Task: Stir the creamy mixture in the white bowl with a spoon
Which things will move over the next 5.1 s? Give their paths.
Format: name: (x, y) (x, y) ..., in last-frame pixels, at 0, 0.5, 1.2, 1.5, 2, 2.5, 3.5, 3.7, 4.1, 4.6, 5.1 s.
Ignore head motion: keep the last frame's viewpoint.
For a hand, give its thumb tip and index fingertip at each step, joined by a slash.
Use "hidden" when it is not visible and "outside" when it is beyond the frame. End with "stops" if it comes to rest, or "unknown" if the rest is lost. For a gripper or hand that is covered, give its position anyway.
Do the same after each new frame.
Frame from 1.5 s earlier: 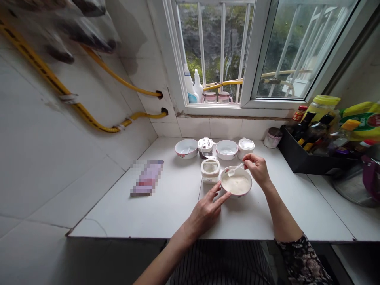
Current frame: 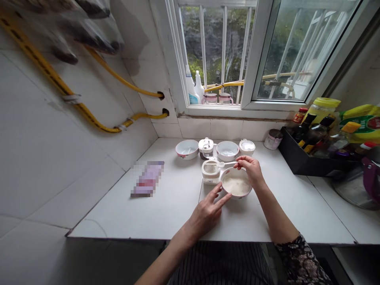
small white plastic spoon: (227, 163) (222, 163) (233, 177) (233, 177) (234, 176) (235, 173) (224, 163) (234, 167) (232, 175) (234, 173) (225, 164)
right hand: (238, 161)/(236, 161) (233, 162)/(230, 163) (239, 170)/(236, 171) (242, 169)/(238, 170) (242, 169)/(238, 170) (245, 166)/(242, 167) (235, 160)/(233, 161) (244, 161)/(242, 162) (239, 170)/(236, 172) (243, 167)/(240, 167) (234, 161)/(233, 161)

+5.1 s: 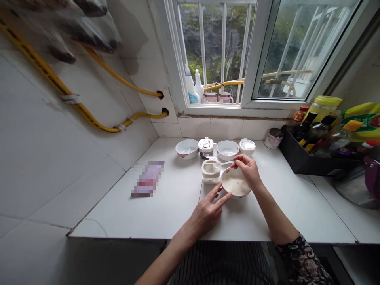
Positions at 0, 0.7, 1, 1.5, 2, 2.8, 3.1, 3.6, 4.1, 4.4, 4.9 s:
small white plastic spoon: (225, 163) (235, 168) (232, 177) (235, 174) (235, 168) (233, 163) (233, 174) (234, 174) (234, 168) (225, 162) (225, 162)
right hand: (235, 160)/(233, 160) (244, 162)/(241, 164) (238, 171)/(235, 173) (244, 167)/(240, 169) (245, 163)/(243, 163) (244, 159)/(241, 160) (240, 167)/(237, 171) (243, 166)/(240, 167) (244, 164)/(242, 164) (236, 160)/(235, 161) (238, 161)/(235, 161)

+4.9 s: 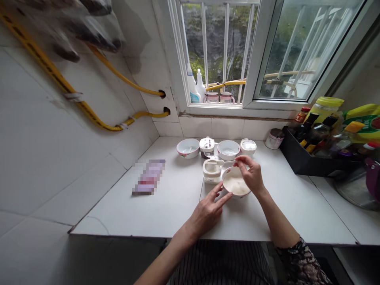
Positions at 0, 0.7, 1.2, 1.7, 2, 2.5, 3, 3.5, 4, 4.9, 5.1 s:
small white plastic spoon: (226, 162) (234, 173) (235, 175) (235, 174) (236, 169) (217, 167) (236, 171) (234, 174) (235, 170) (229, 161) (236, 167)
right hand: (238, 161)/(235, 161) (242, 167)/(238, 168) (242, 168)/(239, 169) (244, 167)/(241, 167) (246, 163)/(243, 164) (226, 167)/(221, 171) (243, 166)/(240, 168) (242, 167)/(239, 168) (245, 165)/(242, 165) (240, 159)/(237, 159) (245, 162)/(243, 163)

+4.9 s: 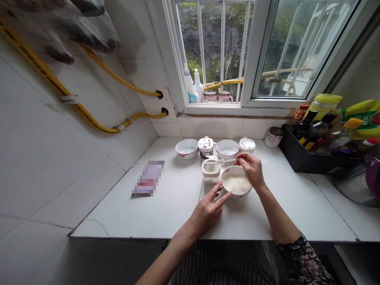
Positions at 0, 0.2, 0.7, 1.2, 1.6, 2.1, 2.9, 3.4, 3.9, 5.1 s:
small white plastic spoon: (228, 161) (235, 167) (233, 174) (234, 170) (225, 162) (233, 167) (234, 172) (228, 161) (229, 161) (234, 172)
right hand: (238, 158)/(236, 158) (244, 161)/(242, 162) (241, 168)/(237, 169) (244, 165)/(241, 165) (235, 158)/(234, 159) (242, 162)/(238, 164) (243, 165)/(240, 166) (238, 158)/(236, 159) (239, 159)/(236, 160) (242, 165)/(240, 166)

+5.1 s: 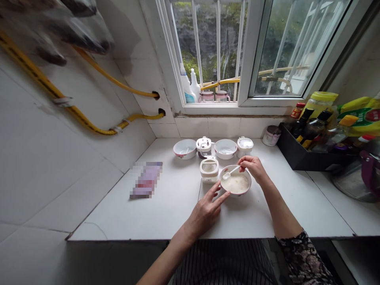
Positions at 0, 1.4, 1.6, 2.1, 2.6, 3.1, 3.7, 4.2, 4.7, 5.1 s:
small white plastic spoon: (232, 172) (231, 175) (233, 172) (228, 163) (220, 163) (230, 176) (232, 171) (215, 167) (236, 175) (232, 175)
right hand: (241, 164)/(238, 165) (237, 169)/(234, 170) (241, 165)/(238, 166) (237, 159)/(235, 159) (231, 161)/(227, 164) (235, 170)/(233, 174) (242, 164)/(239, 165) (224, 166)/(219, 169) (244, 166)/(240, 169) (239, 170)/(236, 174)

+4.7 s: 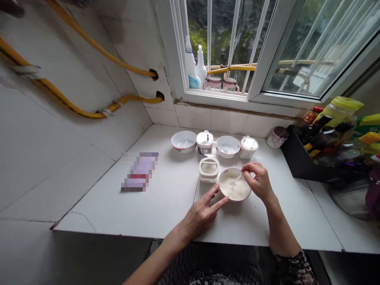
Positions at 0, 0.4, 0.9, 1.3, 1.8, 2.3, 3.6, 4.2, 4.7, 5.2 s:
small white plastic spoon: (237, 180) (233, 179) (234, 177) (219, 166) (237, 177) (231, 179) (238, 175) (232, 177) (232, 175) (227, 164)
right hand: (246, 172)/(242, 174) (240, 175)/(237, 179) (244, 170)/(242, 171) (229, 167)/(225, 167) (245, 171)/(241, 174) (240, 172)/(237, 174) (248, 168)/(243, 171) (242, 170)/(239, 171) (243, 169)/(240, 170) (239, 162)/(237, 163)

